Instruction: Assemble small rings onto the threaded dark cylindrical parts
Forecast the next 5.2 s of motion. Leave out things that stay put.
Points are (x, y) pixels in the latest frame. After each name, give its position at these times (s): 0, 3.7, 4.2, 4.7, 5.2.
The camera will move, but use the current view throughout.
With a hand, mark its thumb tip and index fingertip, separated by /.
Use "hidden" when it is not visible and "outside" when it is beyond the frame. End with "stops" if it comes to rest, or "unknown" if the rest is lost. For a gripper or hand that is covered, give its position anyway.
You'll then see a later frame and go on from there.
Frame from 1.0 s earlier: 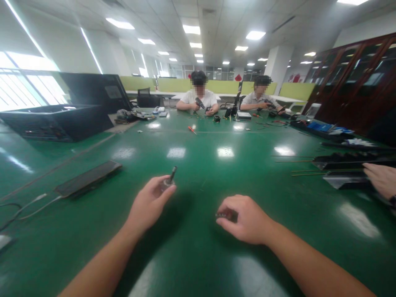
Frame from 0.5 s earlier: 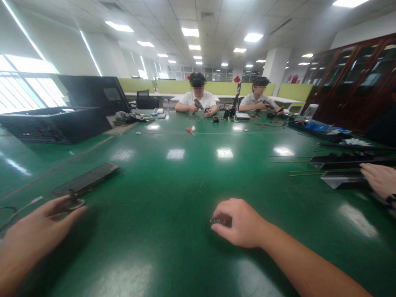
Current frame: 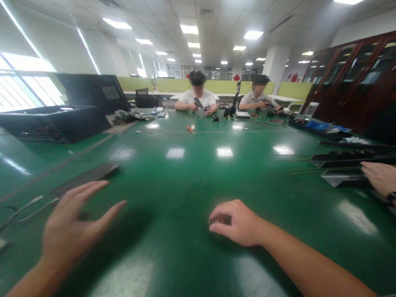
dark threaded cylindrical part with metal collar: hidden hidden (213, 228) (203, 225) (205, 225)
right hand: (210, 230)/(210, 227) (211, 253)/(204, 232) (227, 212)/(213, 208) (213, 225)/(210, 221) (209, 231)/(208, 228)

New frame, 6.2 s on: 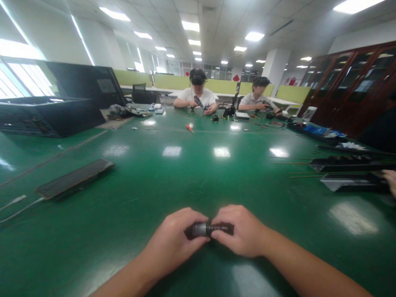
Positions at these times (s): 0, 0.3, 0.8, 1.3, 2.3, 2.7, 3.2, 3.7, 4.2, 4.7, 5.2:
dark threaded cylindrical part with metal collar: (206, 229) (206, 230) (206, 228) (206, 227) (206, 226) (205, 226) (205, 225) (205, 224) (204, 222) stops
left hand: (204, 237)/(208, 227) (204, 236)/(207, 226) (204, 234)/(207, 225) (204, 233)/(207, 224) (204, 232)/(207, 223) (203, 232)/(206, 223) (203, 232)/(206, 223) (202, 231)/(205, 221) (200, 228)/(204, 219) (200, 227)/(204, 217) (199, 225)/(202, 216)
right hand: (213, 235)/(212, 232) (213, 235)/(212, 233) (213, 235)/(213, 232) (214, 233)/(213, 231) (215, 232)/(215, 231) (215, 232)/(215, 230) (215, 232)/(215, 229) (215, 231)/(216, 229) (215, 229)/(217, 228) stops

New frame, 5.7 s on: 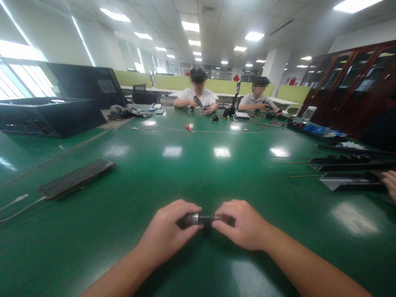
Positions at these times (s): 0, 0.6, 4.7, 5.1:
dark threaded cylindrical part with metal collar: (202, 219) (201, 217) (57, 209) (86, 197)
right hand: (214, 224)/(216, 226) (214, 223)/(216, 225) (208, 231)/(206, 228) (207, 232)/(206, 229)

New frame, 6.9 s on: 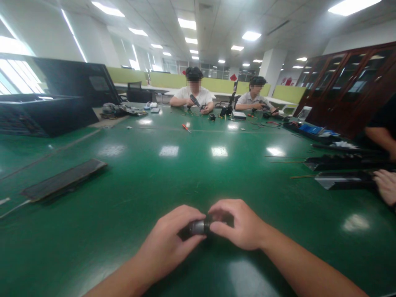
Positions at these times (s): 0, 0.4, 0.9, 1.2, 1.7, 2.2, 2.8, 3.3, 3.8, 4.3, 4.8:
right hand: (211, 227)/(209, 219) (209, 239)/(210, 234) (210, 239)/(209, 236) (210, 239)/(209, 237) (211, 239)/(209, 236) (212, 237)/(210, 236) (212, 237)/(211, 235) (213, 237)/(212, 234) (215, 234)/(215, 231) (212, 232)/(215, 230) (214, 229)/(217, 228)

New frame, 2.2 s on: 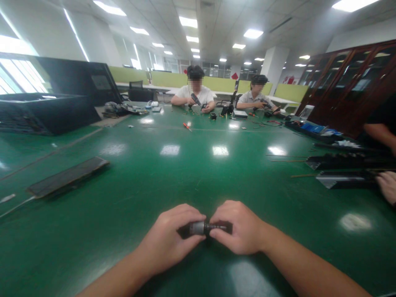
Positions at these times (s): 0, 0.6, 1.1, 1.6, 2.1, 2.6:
left hand: (202, 233)/(207, 224) (201, 232)/(207, 223) (200, 232)/(206, 223) (199, 231)/(205, 221) (199, 229)/(204, 220) (197, 227)/(202, 216)
right hand: (211, 234)/(210, 232) (212, 234)/(211, 232) (213, 233)/(212, 231) (214, 231)/(214, 228) (212, 229)/(215, 227) (214, 226)/(217, 225)

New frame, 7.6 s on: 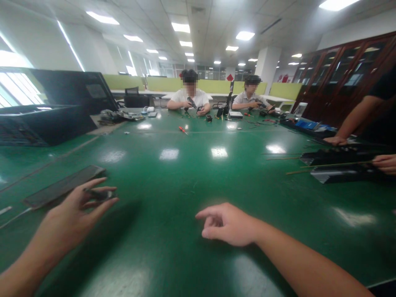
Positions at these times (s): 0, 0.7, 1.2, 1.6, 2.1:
right hand: (201, 239)/(194, 221) (203, 251)/(204, 227) (203, 248)/(201, 234) (200, 237)/(200, 234) (202, 235)/(202, 234)

